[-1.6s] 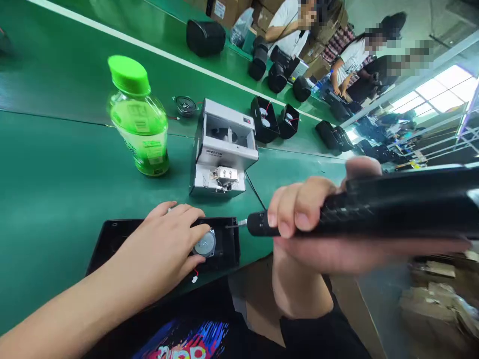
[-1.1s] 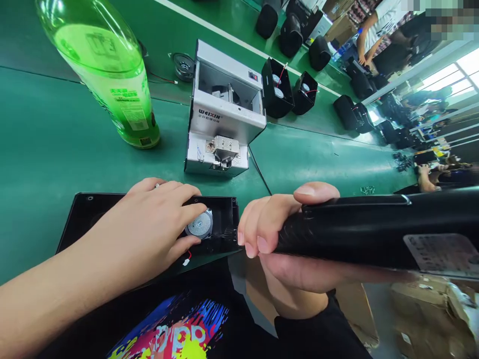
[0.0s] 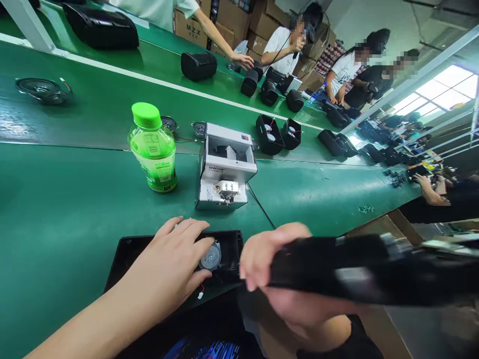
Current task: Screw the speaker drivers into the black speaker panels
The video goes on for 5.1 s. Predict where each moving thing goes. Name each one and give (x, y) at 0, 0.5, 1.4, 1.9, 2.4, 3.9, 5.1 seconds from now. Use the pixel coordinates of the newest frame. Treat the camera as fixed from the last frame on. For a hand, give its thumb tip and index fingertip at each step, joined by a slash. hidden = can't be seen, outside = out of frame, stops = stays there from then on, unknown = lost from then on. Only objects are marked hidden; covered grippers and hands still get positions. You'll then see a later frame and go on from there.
black electric screwdriver: (337, 269) (297, 134) (242, 208) (232, 228) hidden (302, 143) (233, 264)
left hand: (196, 260)/(210, 247) (203, 295)/(209, 277) (190, 289)/(208, 281) (195, 284)/(210, 278) (169, 275)/(184, 270) (159, 262)/(169, 246) (164, 268)/(176, 251)
right hand: (377, 304)/(279, 244) (345, 133)/(254, 132) (306, 208)/(215, 198) (234, 226)/(199, 216) unknown

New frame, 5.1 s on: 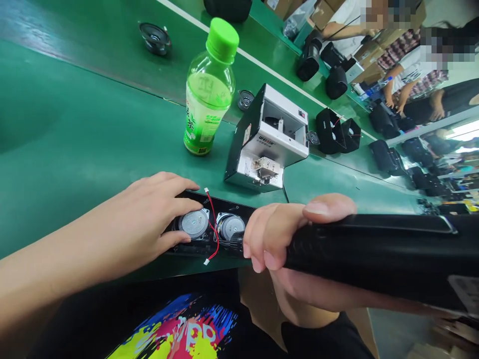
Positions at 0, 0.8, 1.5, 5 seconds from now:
black electric screwdriver: (359, 251) (327, 282) (328, 298) (313, 355)
left hand: (187, 229)/(200, 217) (185, 231)/(199, 217) (187, 231)/(200, 216) (169, 253)/(159, 187)
right hand: (379, 242)/(315, 217) (337, 256)/(287, 246) (329, 272)/(293, 280) (260, 309)/(234, 336)

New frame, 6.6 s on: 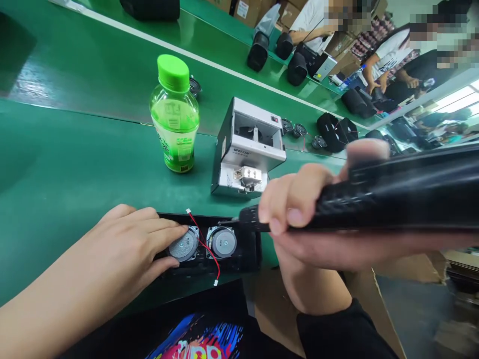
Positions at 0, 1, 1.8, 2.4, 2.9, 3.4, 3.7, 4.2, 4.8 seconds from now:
black electric screwdriver: (367, 199) (274, 184) (252, 187) (389, 127) (325, 205) (253, 295) (242, 296) (298, 352) hidden
left hand: (166, 246)/(183, 245) (175, 250)/(189, 244) (178, 256)/(183, 247) (178, 252)/(186, 239) (169, 248)/(188, 243) (176, 248)/(187, 248) (179, 250)/(187, 251) (171, 251)/(188, 249) (171, 252)/(191, 240)

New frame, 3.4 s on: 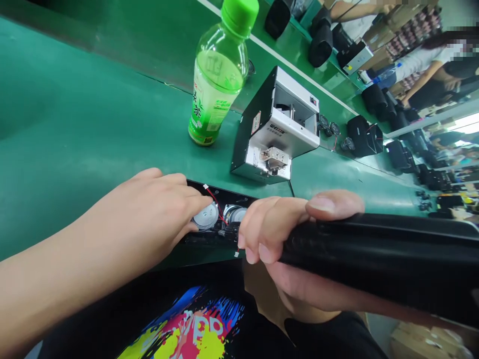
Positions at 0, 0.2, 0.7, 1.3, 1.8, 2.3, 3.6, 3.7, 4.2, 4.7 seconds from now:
black electric screwdriver: hidden hidden (390, 319) hidden outside hidden (263, 122) (253, 93) hidden hidden
left hand: (195, 218)/(205, 220) (198, 220)/(204, 223) (190, 220)/(205, 222) (186, 222)/(207, 214) (181, 225)/(192, 187) (193, 242)/(170, 166) (195, 246)/(175, 168) (193, 243)/(172, 168) (183, 233)/(163, 168) unknown

